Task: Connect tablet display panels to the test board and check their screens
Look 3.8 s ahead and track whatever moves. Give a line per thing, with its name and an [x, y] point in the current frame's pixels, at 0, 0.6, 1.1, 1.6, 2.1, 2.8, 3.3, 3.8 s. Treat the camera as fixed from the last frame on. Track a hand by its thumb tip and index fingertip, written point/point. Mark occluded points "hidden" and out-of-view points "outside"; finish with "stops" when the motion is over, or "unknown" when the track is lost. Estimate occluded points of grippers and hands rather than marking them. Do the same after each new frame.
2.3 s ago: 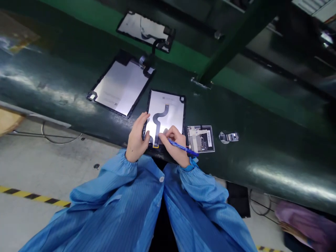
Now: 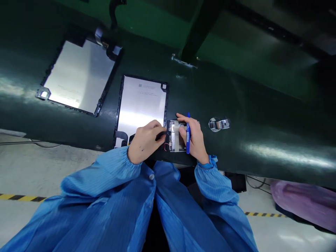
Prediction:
tablet display panel with ribbon cable: [142, 114] [142, 114] [142, 114] [142, 116] [185, 113] [119, 106] [119, 110] [130, 112]
blue pen: [188, 133] [189, 135] [181, 131] [173, 136] [223, 129] [217, 140] [200, 137] [205, 141]
left hand: [163, 133]/[166, 132] [162, 135]/[165, 134] [163, 135]/[166, 134] [104, 126]/[109, 112] [149, 120]/[173, 118] [85, 106]/[94, 100] [85, 109]/[99, 100] [95, 108]/[105, 106]
right hand: [179, 128]/[177, 121] [180, 128]/[177, 122] [168, 131]/[174, 120] [159, 152]/[163, 117] [206, 130]/[220, 92] [206, 125]/[203, 121] [193, 130]/[190, 133] [193, 128]/[192, 126]

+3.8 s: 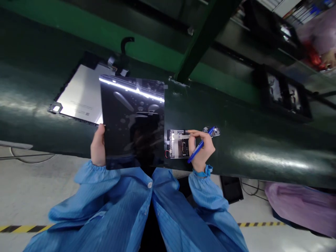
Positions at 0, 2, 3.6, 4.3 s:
tablet display panel with ribbon cable: [134, 123] [159, 139] hidden [153, 140]
blue pen: [201, 146] [242, 181] [201, 104] [223, 112]
left hand: [106, 120]/[115, 118] [117, 140]/[134, 141] unknown
right hand: [190, 135]/[189, 133] [209, 166]/[207, 167] [196, 94]/[185, 82] [214, 101]/[209, 89]

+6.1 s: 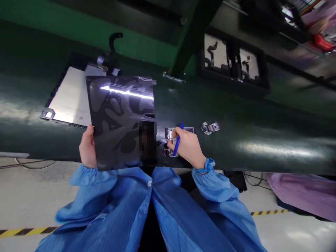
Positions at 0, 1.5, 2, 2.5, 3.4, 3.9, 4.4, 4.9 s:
tablet display panel with ribbon cable: [123, 123] outside outside outside stops
tablet display panel with ribbon cable: [249, 65] [249, 65] [249, 65] [266, 37] [294, 164] [287, 166] [294, 172] [166, 115]
blue pen: [178, 140] [233, 141] [263, 84] [284, 64] [247, 196] [241, 195] [240, 193] [190, 163]
small test circuit board: [180, 141] [182, 147] [182, 147] [182, 147] [182, 147] [183, 146] [185, 145] [186, 144]
black two-compartment tray: [234, 62] [234, 62] [214, 58] [221, 50] [252, 135] [248, 135] [245, 134] [248, 130]
tablet display panel with ribbon cable: [216, 54] [216, 54] [216, 54] [211, 39] [257, 111] [249, 112] [242, 110] [245, 106]
left hand: [91, 123]/[101, 117] [58, 16]/outside unknown
right hand: [170, 140]/[173, 138] [227, 131]/[232, 118] [260, 82]/[265, 82] [288, 64]/[291, 60] [248, 184]/[261, 187] [241, 185]/[254, 187] [240, 183]/[253, 186] [184, 159]/[186, 147]

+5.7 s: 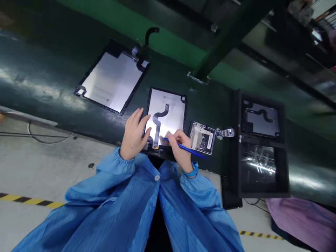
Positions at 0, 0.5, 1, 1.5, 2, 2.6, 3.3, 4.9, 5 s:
tablet display panel with ribbon cable: [166, 119] [166, 117] [165, 119] [166, 120] [166, 120] [166, 120] [166, 120] [204, 127] [198, 127]
blue pen: [185, 148] [182, 148] [185, 110] [214, 125] [203, 140] [202, 146] [203, 145] [227, 144] [224, 144]
small test circuit board: [202, 138] [202, 138] [202, 138] [202, 138] [202, 140] [203, 146] [204, 146] hidden hidden
left hand: [150, 127]/[151, 116] [151, 127]/[153, 117] [159, 134]/[158, 120] [178, 125]/[181, 122] [182, 135]/[187, 132] [184, 140]/[185, 139] [184, 139]/[186, 139] [154, 114]/[161, 112] [152, 113]/[162, 113]
right hand: [167, 135]/[173, 143] [164, 138]/[171, 147] [175, 104]/[174, 103] [189, 124]/[201, 128] [197, 135]/[195, 127] [196, 141]/[193, 134] [195, 140]/[194, 133] [214, 132]/[227, 112] [210, 132]/[223, 111]

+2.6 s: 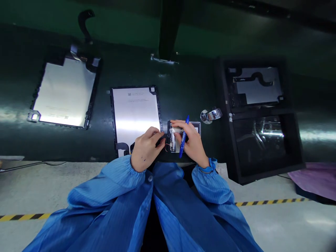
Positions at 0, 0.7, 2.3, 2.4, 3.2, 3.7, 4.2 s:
tablet display panel with ribbon cable: [136, 120] [136, 120] [167, 119] [161, 121] [146, 129] [138, 133] [138, 134]
blue pen: [184, 137] [184, 136] [201, 132] [198, 133] [201, 139] [173, 155] [173, 153]
left hand: [162, 136]/[164, 134] [163, 135]/[166, 134] [112, 118]/[127, 112] [110, 118]/[128, 113] unknown
right hand: [176, 133]/[171, 126] [175, 133]/[171, 126] [183, 121]/[194, 90] [178, 123]/[187, 92] [194, 129]/[189, 132] [156, 152]/[180, 111] [149, 150]/[183, 112]

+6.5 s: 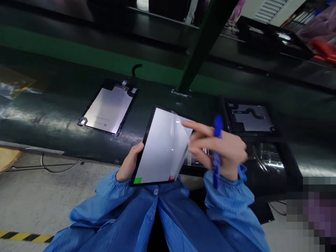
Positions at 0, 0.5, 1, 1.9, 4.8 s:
tablet display panel with ribbon cable: [163, 147] [162, 151] [164, 153] hidden [108, 104]
blue pen: [217, 151] [208, 126] [199, 117] [207, 120] [218, 149]
left hand: [145, 141]/[155, 144] [142, 139]/[152, 140] [144, 136]/[154, 134] unknown
right hand: [188, 146]/[189, 151] [191, 124]/[200, 93] [192, 111]/[190, 97] [202, 108]/[198, 108] [213, 142]/[214, 134]

